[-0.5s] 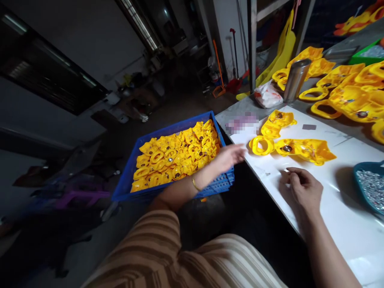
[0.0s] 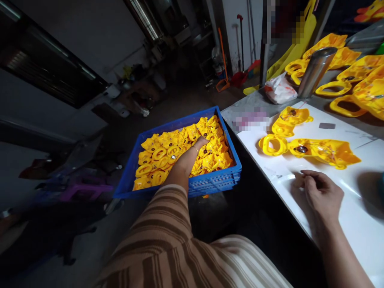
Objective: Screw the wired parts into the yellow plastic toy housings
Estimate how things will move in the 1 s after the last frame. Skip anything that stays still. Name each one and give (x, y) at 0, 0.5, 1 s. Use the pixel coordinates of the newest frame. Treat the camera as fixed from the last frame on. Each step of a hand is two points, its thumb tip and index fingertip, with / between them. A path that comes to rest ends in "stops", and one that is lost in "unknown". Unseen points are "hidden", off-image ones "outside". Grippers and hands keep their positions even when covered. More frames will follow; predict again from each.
yellow plastic toy housing: hidden (198, 135) (192, 121)

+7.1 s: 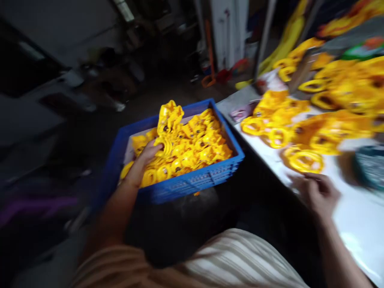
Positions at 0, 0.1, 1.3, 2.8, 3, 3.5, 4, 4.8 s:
yellow plastic toy housing with wired part: (167, 128) (182, 124) outside outside stops
yellow plastic toy housing with wired part: (171, 126) (185, 121) outside outside outside outside outside outside
left hand: (169, 143)/(168, 139) (184, 145)/(184, 141) (373, 240)/(361, 223) outside outside outside outside outside
right hand: (309, 178)/(305, 180) (308, 184)/(302, 183) outside outside outside outside outside outside

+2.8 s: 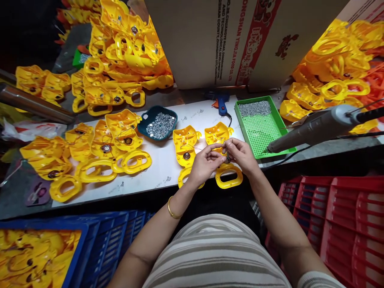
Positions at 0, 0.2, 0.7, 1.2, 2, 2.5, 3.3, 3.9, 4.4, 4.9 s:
left hand: (228, 159)/(223, 147) (222, 155)/(215, 147) (220, 156)/(215, 151) (218, 163)/(216, 149) (215, 157)/(214, 142) (214, 158)/(214, 141) (216, 155)/(217, 141) (205, 155)/(206, 148) (215, 156)/(214, 154) (221, 158)/(216, 162)
right hand: (226, 142)/(225, 148) (228, 151)/(228, 147) (226, 161)/(222, 154) (224, 155)/(223, 152) (219, 153)/(217, 151) (219, 154)/(217, 150) (221, 153)/(221, 152) (232, 156)/(229, 153) (221, 159)/(218, 156) (217, 162)/(217, 158)

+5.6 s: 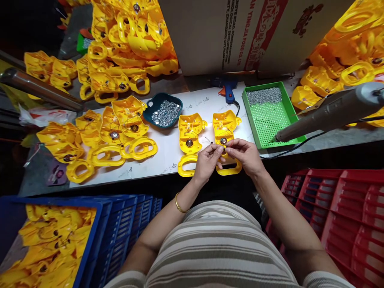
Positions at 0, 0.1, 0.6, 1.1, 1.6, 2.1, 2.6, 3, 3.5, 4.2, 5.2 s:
yellow plastic toy housing with wired part: (190, 143) (190, 143) (190, 143) (190, 143) (190, 143) (188, 145) (190, 147) (191, 147) (189, 147) (191, 146) (191, 151)
left hand: (224, 147)/(223, 150) (221, 149)/(220, 151) (224, 162)/(220, 158) (221, 162)/(219, 161) (222, 160)/(220, 160) (194, 158)/(188, 153) (189, 149)/(185, 144) (193, 144)/(191, 143) (174, 137)/(178, 143) (175, 141)/(177, 142) (189, 154)/(181, 140)
right hand: (226, 149)/(228, 146) (229, 147)/(230, 144) (231, 149)/(225, 136) (230, 154)/(222, 148) (233, 162)/(224, 154) (204, 144)/(202, 142) (192, 140)/(194, 139) (188, 137)/(190, 140) (192, 143)/(190, 141) (191, 146)/(191, 143) (193, 153)/(191, 149)

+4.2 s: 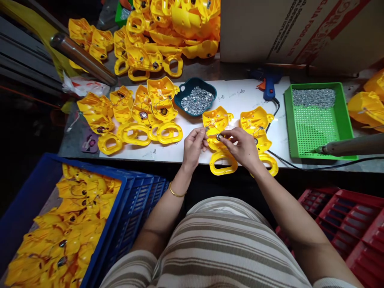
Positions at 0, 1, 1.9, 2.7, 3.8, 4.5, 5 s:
yellow plastic toy housing with wired part: (219, 139) (216, 144) (216, 143) (223, 143) (221, 143) (220, 142) (220, 150)
left hand: (205, 131)/(206, 132) (213, 147)/(208, 130) (213, 146)/(210, 129) (219, 145)/(215, 129) (219, 163)/(217, 146) (218, 162)/(217, 148) (217, 143)/(211, 133)
right hand: (220, 139)/(219, 135) (218, 146)/(216, 142) (243, 133)/(241, 131) (230, 141)/(231, 143) (224, 150)/(224, 150) (229, 162)/(222, 154) (226, 134)/(226, 135)

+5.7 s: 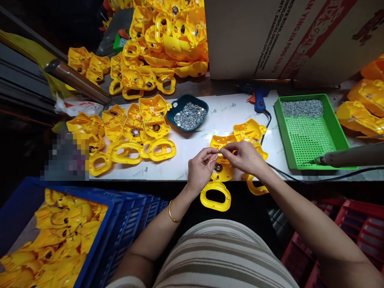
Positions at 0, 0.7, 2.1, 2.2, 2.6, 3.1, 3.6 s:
left hand: (217, 156)/(218, 152) (216, 153)/(221, 151) (225, 152)/(226, 149) (226, 152)/(227, 148) (228, 152)/(229, 149) (225, 151)/(228, 150) (229, 152)/(230, 149)
right hand: (222, 151)/(222, 157) (227, 149)/(227, 151) (233, 150)/(228, 151) (233, 150)/(229, 150) (237, 150)/(230, 148) (237, 157)/(228, 149) (241, 151)/(232, 146)

